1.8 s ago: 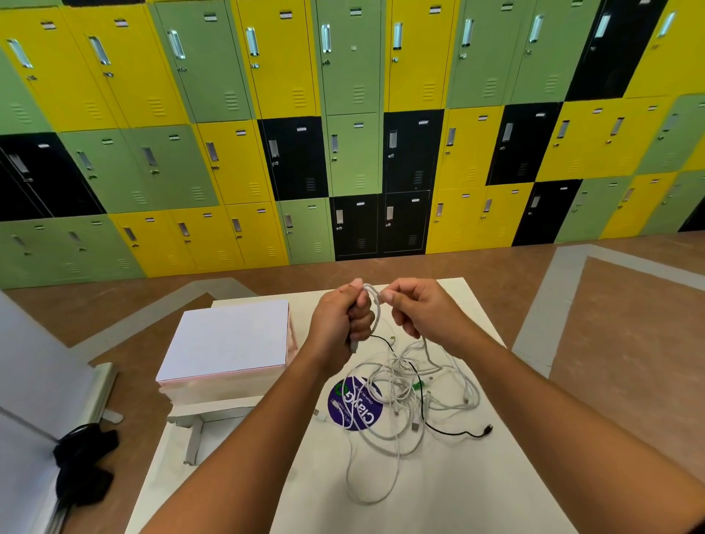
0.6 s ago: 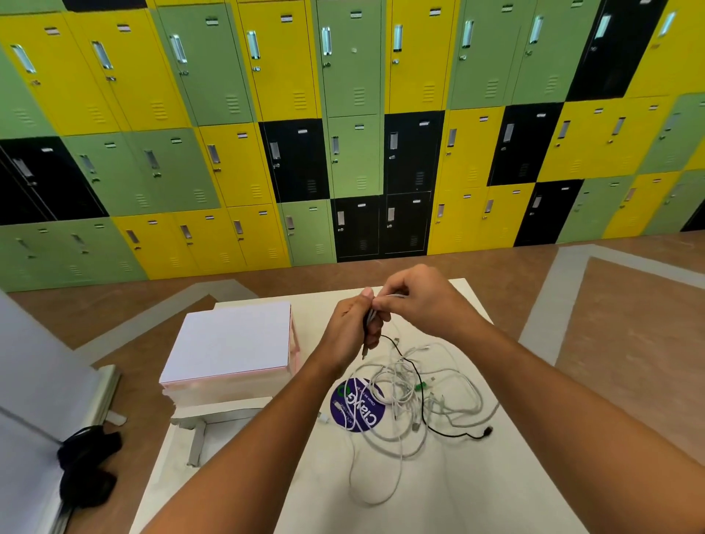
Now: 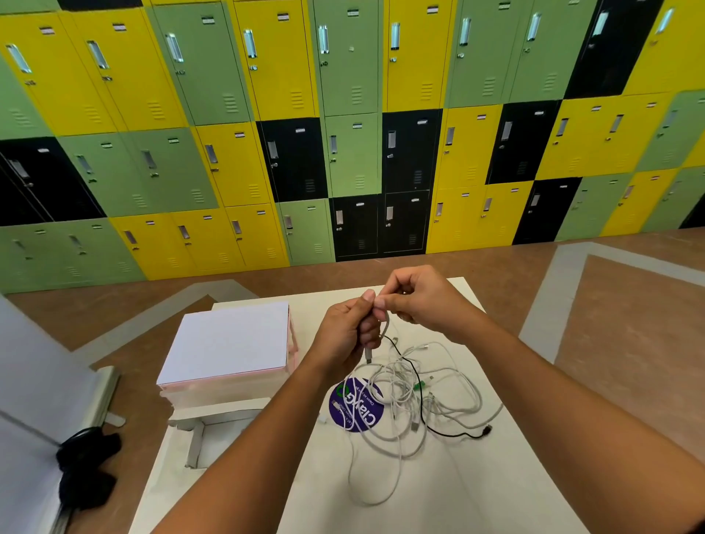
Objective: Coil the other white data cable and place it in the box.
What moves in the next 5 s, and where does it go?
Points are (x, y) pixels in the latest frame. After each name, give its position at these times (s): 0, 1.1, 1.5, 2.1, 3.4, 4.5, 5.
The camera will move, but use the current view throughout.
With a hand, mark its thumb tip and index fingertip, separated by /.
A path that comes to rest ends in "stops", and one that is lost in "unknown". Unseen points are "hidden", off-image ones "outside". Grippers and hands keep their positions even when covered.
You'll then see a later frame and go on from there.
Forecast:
white data cable: (377, 322) (371, 328) (367, 313) (367, 326) (375, 325) (360, 322) (379, 343)
left hand: (373, 290)/(384, 316) (360, 294)/(359, 321) (350, 282)/(358, 303) (362, 302)/(373, 324) (364, 293)/(369, 318) (349, 290)/(371, 303) (374, 318)/(386, 348)
right hand: (375, 301)/(384, 304) (376, 300)/(371, 309) (377, 312)/(371, 333) (363, 322)/(363, 324) (380, 296)/(384, 308) (366, 365)/(363, 363) (377, 315)/(380, 317)

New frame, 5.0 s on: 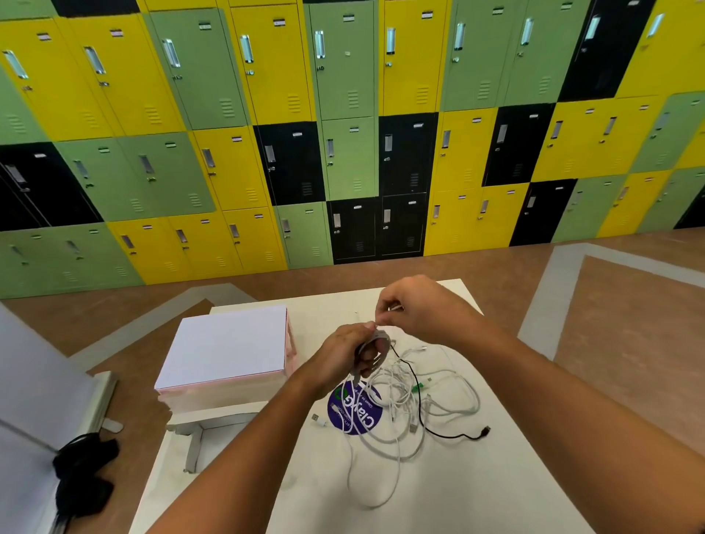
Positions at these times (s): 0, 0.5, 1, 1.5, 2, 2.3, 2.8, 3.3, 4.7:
white data cable: (376, 346) (366, 326) (378, 324) (380, 327) (373, 315) (353, 321) (350, 325) (354, 319) (359, 323)
left hand: (370, 321)/(383, 350) (352, 302)/(359, 320) (365, 299)/(370, 320) (368, 301)/(376, 322) (363, 300)/(374, 324) (340, 294)/(352, 315) (339, 294)/(347, 314) (357, 298)/(358, 314) (353, 287)/(361, 301)
right hand: (374, 318)/(377, 320) (401, 317)/(394, 320) (389, 300)/(390, 297) (381, 315)/(382, 311) (377, 338)/(370, 321) (369, 369)/(367, 347) (383, 359)/(373, 353) (361, 324)/(366, 339) (377, 328)/(383, 324)

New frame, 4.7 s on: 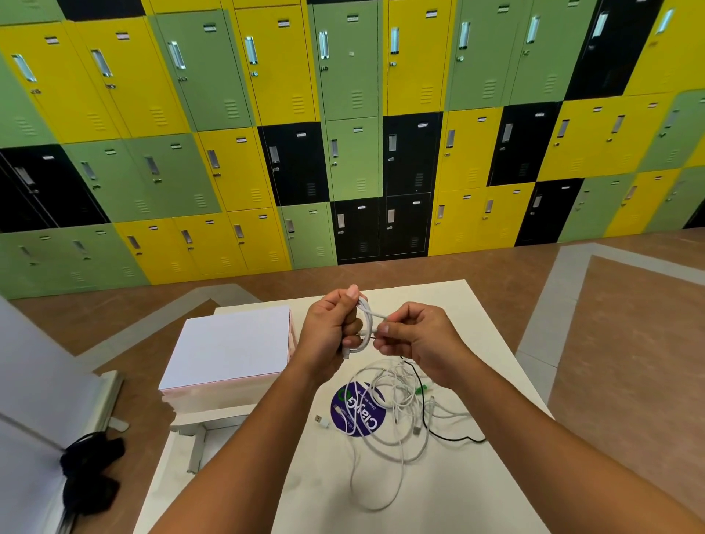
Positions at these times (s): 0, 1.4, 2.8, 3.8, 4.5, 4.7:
white data cable: (362, 325) (368, 324) (357, 314) (380, 343) (370, 337) (357, 333)
left hand: (356, 289)/(365, 303) (361, 292)/(366, 306) (338, 291)/(348, 292) (370, 316)/(381, 329) (356, 314)/(360, 324) (338, 318)/(348, 326)
right hand: (380, 330)/(386, 326) (359, 340)/(359, 333) (382, 320)/(375, 310) (388, 320)/(390, 307) (373, 333)/(384, 333) (366, 345)/(375, 343)

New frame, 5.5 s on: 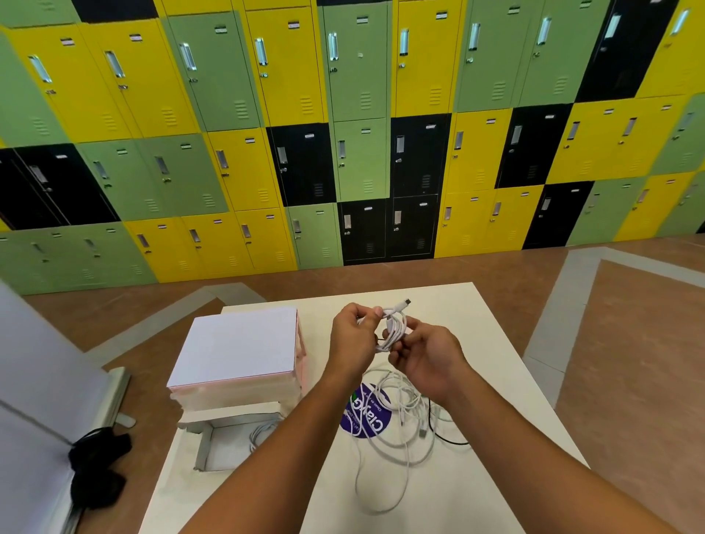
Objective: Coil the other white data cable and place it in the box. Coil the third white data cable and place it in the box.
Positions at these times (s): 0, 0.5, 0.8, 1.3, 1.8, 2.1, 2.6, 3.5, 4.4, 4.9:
white data cable: (392, 328) (391, 333) (383, 334) (378, 336) (379, 333) (366, 342) (291, 397) (225, 438) stops
left hand: (377, 305)/(377, 318) (374, 318)/(375, 328) (368, 319)/(374, 325) (356, 321)/(373, 315) (370, 323)/(371, 310) (353, 337)/(355, 329) (269, 392)/(277, 387) (208, 442)/(214, 439) (225, 442)/(227, 442) (340, 429)/(343, 430)
right hand: (401, 344)/(386, 322) (389, 333)/(394, 322) (395, 328)/(389, 320) (392, 331)/(386, 326) (397, 327)/(399, 325) (383, 337)/(388, 334) (311, 385)/(308, 384) (242, 442)/(235, 435) (258, 462)/(245, 460) (368, 434)/(355, 430)

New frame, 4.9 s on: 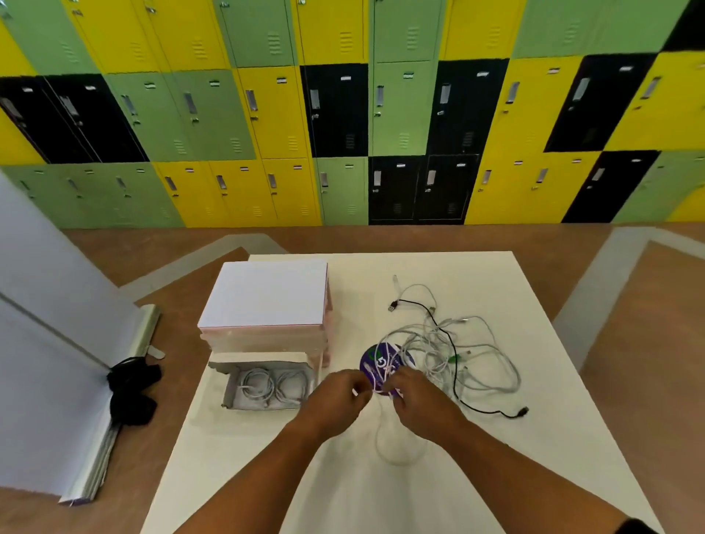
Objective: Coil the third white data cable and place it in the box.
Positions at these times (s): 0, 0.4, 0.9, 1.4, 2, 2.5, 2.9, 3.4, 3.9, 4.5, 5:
white data cable: (430, 361) (428, 407) (431, 387) (420, 283) (441, 212) (395, 198) (425, 248) (450, 266) (482, 264) (471, 320) (435, 304)
left hand: (369, 386)/(371, 387) (409, 407)/(419, 400) (412, 386)/(417, 386) (428, 296)/(423, 275) (431, 307)/(430, 295) (393, 242)/(409, 254) (439, 232)/(456, 241) (434, 267)/(438, 270) (442, 310)/(440, 318) (429, 302)/(437, 318) (395, 293)/(401, 304)
right hand: (397, 393)/(383, 388) (445, 422)/(436, 410) (443, 396)/(438, 396) (436, 260)/(436, 268) (531, 117)/(512, 125) (510, 174)/(500, 182) (452, 305)/(451, 290) (470, 220)/(460, 240) (515, 174)/(486, 184) (504, 301)/(498, 301) (432, 293)/(430, 308)

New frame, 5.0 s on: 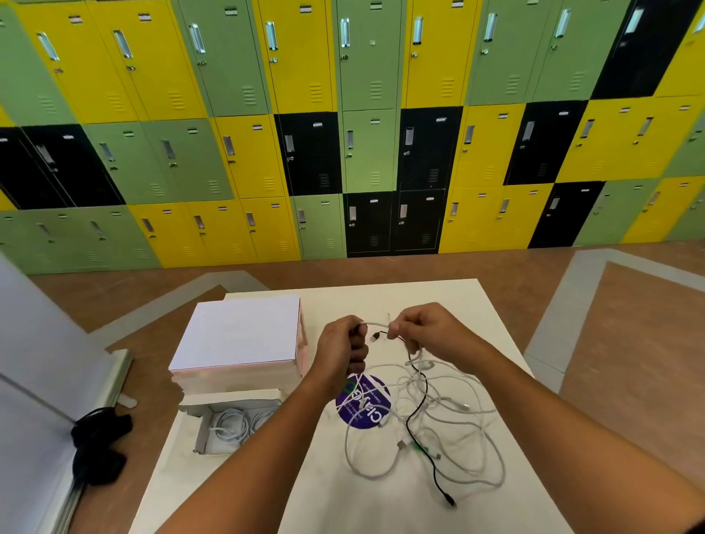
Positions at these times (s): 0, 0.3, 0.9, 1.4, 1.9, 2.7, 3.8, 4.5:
white data cable: (394, 334) (393, 325) (383, 343) (394, 328) (392, 322) (378, 320) (377, 319) (372, 329)
left hand: (356, 326)/(361, 335) (373, 301)/(382, 316) (375, 328)/(389, 345) (386, 315)/(396, 333) (386, 306)/(399, 328) (353, 271)/(370, 280) (364, 290)/(365, 312) (362, 304)/(368, 319)
right hand: (390, 323)/(388, 337) (395, 318)/(391, 336) (384, 328)/(388, 338) (394, 307)/(390, 314) (396, 300)/(393, 309) (382, 334)/(372, 353) (383, 288)/(378, 299) (378, 319)/(366, 329)

